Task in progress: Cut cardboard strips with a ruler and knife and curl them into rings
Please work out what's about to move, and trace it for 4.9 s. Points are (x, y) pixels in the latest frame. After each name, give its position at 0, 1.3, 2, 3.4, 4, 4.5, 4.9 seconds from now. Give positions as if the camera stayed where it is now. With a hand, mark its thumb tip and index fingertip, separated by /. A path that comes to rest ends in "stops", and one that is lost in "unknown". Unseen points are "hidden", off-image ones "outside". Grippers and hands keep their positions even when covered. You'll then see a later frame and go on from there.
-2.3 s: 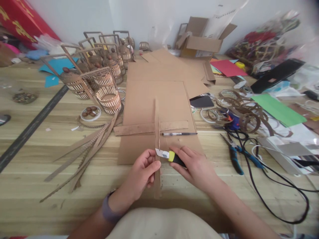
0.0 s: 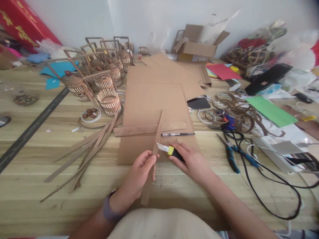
black and yellow utility knife: (177, 155) (211, 141) (212, 153) stops
long narrow cardboard strip: (155, 151) (155, 152) (169, 150) (153, 142) (159, 141) (158, 120) (173, 117)
left hand: (158, 154)/(157, 161) (159, 156)/(158, 162) (167, 162)/(165, 169) (156, 149)/(156, 159) (161, 158)/(165, 153) (160, 159)/(158, 148) (163, 163)/(161, 153)
right hand: (170, 156)/(168, 146) (202, 139)/(207, 135) (174, 132)/(176, 143) (159, 163)/(154, 163) (164, 158)/(159, 158) (160, 164)/(159, 163) (163, 150)/(166, 158)

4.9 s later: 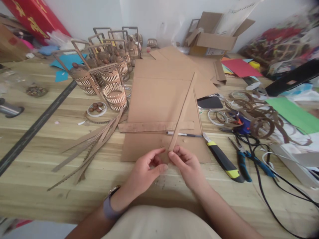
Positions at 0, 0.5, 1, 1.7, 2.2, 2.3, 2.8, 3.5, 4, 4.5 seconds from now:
long narrow cardboard strip: (181, 116) (177, 126) (170, 129) (163, 128) (163, 128) (163, 128) (170, 129) stops
left hand: (168, 164)/(166, 153) (167, 164)/(164, 167) (166, 162)/(159, 164) (165, 159)/(159, 160) (164, 161)/(163, 162) (162, 161)/(162, 162) (157, 162)/(158, 164) (164, 159)/(167, 155) (161, 161)/(165, 159) (164, 158)/(169, 158)
right hand: (169, 151)/(171, 159) (170, 150)/(170, 155) (166, 155)/(166, 153) (166, 160)/(164, 162) (167, 158)/(165, 161) (166, 158)/(164, 161) (163, 159)/(161, 163) (167, 158)/(164, 161) (167, 159)/(165, 163) (165, 159)/(164, 160)

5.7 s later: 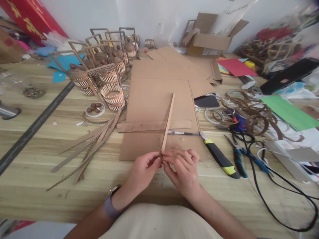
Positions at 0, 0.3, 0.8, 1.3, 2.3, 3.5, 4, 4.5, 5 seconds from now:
right hand: (164, 158)/(164, 162) (164, 159)/(163, 163) (169, 158)/(167, 163) (165, 158)/(163, 160) (165, 159)/(163, 161) (167, 158)/(164, 159) (172, 154)/(169, 155) (165, 158)/(164, 158) (171, 156)/(167, 156)

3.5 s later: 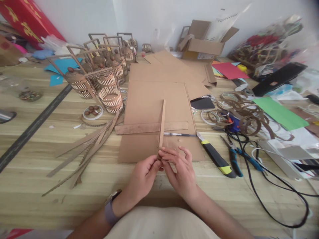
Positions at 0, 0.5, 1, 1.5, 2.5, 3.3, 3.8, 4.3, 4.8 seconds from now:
black and yellow utility knife: (216, 156) (216, 156) (216, 156) (216, 156) (216, 156) (216, 156) (216, 156) (216, 156) (211, 146)
long narrow cardboard strip: (162, 131) (163, 131) (162, 132) (162, 134) (161, 134) (161, 135) (165, 138) (160, 141) (155, 142)
left hand: (162, 159)/(167, 162) (164, 160)/(170, 163) (161, 157)/(166, 161) (161, 161)/(168, 163) (162, 158)/(167, 159) (162, 158)/(167, 159) (162, 161)/(167, 165) (159, 155)/(160, 159) (155, 150)/(157, 152)
right hand: (164, 159)/(161, 160) (170, 155)/(167, 156) (163, 159)/(161, 159) (169, 157)/(165, 157) (163, 160)/(160, 160) (165, 160)/(161, 160) (169, 158)/(165, 159) (172, 153)/(172, 146) (204, 146)/(206, 138)

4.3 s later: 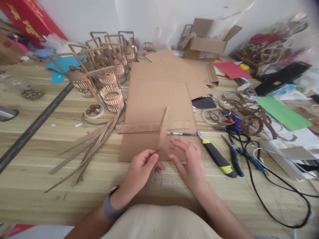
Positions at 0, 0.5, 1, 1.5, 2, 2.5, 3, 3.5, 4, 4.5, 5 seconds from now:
black and yellow utility knife: (216, 155) (213, 146) (176, 169) (176, 168) (177, 168) (176, 168) (177, 161) (181, 169) (181, 169) (180, 168) (196, 187)
left hand: (160, 154)/(161, 158) (156, 149)/(158, 151) (154, 150)/(159, 152) (156, 152)/(162, 153) (157, 153)/(163, 153) (158, 154)/(164, 155) (158, 154)/(165, 155) (157, 153)/(163, 155) (157, 153)/(163, 156) (157, 154)/(164, 154) (159, 156)/(163, 157)
right hand: (173, 152)/(173, 145) (205, 145)/(207, 137) (168, 165)/(163, 148) (168, 164)/(161, 152) (169, 164)/(159, 150) (169, 164)/(160, 151) (171, 159)/(162, 150) (170, 165)/(160, 149) (171, 166)/(160, 151) (170, 165)/(159, 153) (172, 159)/(162, 149)

